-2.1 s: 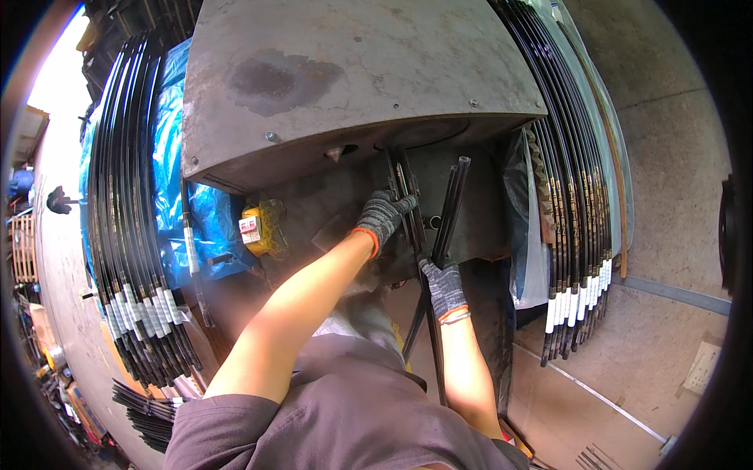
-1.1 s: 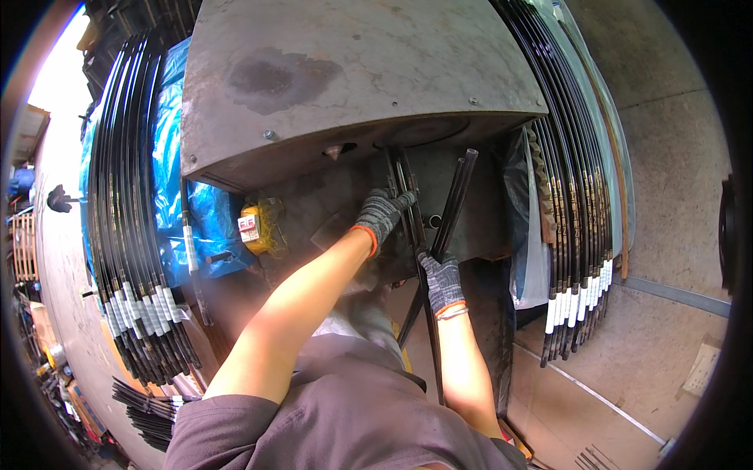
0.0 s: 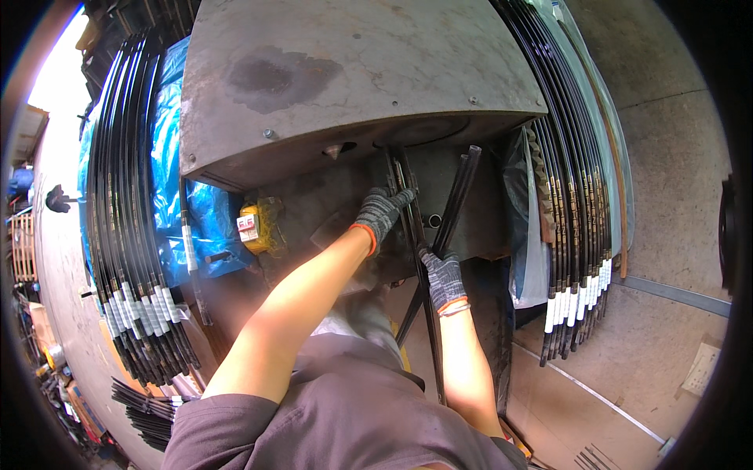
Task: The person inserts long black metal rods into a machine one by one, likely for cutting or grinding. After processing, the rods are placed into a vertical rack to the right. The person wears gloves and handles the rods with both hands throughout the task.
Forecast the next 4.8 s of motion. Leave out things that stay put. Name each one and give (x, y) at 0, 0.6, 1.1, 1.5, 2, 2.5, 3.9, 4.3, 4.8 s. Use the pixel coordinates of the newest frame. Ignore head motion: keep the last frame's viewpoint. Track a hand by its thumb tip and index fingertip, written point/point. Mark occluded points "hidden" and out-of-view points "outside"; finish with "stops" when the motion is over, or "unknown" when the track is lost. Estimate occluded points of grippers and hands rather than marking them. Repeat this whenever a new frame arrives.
bunch of long black metal rods: (428, 270) (428, 268) (428, 268) (414, 287) (388, 281) (383, 279) (363, 281) (366, 285) (370, 280)
left hand: (417, 193)/(402, 197) (414, 191)/(406, 199) (418, 190)/(407, 199) (400, 219)/(410, 216) (388, 196)/(398, 206) (383, 188)/(396, 194) (361, 210)/(370, 214) (362, 209)/(375, 215) (364, 202)/(376, 212)
right hand: (420, 248)/(420, 250) (418, 248)/(419, 249) (416, 249)/(421, 246) (406, 290)/(404, 289) (392, 324)/(381, 325) (390, 302)/(376, 311) (369, 304)/(362, 315) (375, 317)/(367, 329) (374, 311)/(370, 325)

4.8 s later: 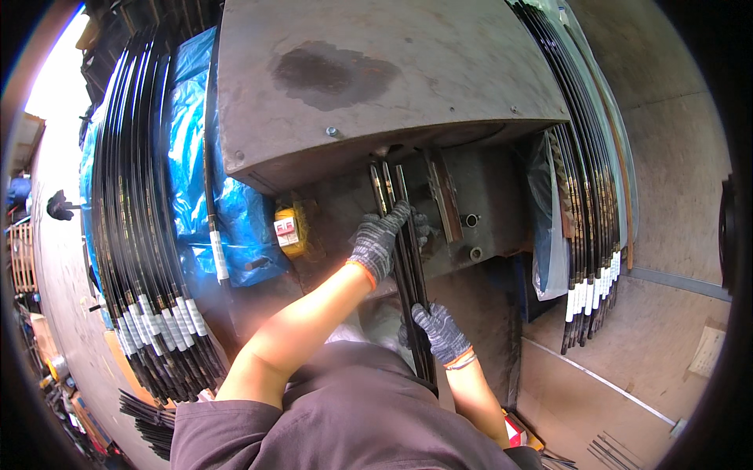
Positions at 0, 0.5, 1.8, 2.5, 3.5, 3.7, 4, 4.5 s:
bunch of long black metal rods: (411, 280) (415, 284) (453, 289) (463, 275) (463, 273) (461, 276) (471, 290) (474, 288)
left hand: (404, 202)/(414, 212) (412, 205)/(419, 215) (471, 222)/(472, 232) (470, 193)/(472, 200) (469, 186)/(473, 198) (470, 190)/(475, 201) (473, 191)/(480, 202) (478, 189)/(483, 204)
right hand: (414, 310)/(409, 324) (418, 320)/(412, 331) (464, 289)/(463, 295) (474, 273)/(471, 283) (475, 266)/(478, 276) (463, 291)/(463, 293) (471, 314)/(465, 317) (473, 286)/(468, 294)

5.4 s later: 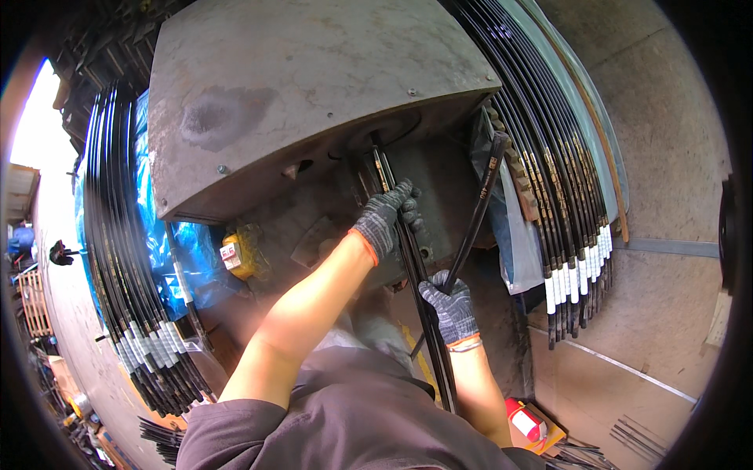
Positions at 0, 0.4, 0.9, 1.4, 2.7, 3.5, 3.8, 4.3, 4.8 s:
bunch of long black metal rods: (425, 288) (432, 304) (441, 307) (448, 302) (426, 294) (416, 301) (408, 302) (491, 213) (565, 155)
left hand: (408, 181)/(416, 195) (403, 169)/(416, 185) (403, 155)/(410, 169) (404, 152)/(409, 165) (436, 231)/(441, 220) (428, 249)/(426, 235) (408, 225)/(403, 217) (381, 181)/(381, 150) (364, 335)/(353, 317)
right hand: (422, 287)/(433, 292) (429, 338)/(425, 336) (433, 325)/(428, 322) (437, 322)/(441, 318) (428, 325)/(413, 331) (416, 336)/(403, 335) (405, 352)/(403, 337) (516, 359)/(531, 352) (572, 195)/(589, 183)

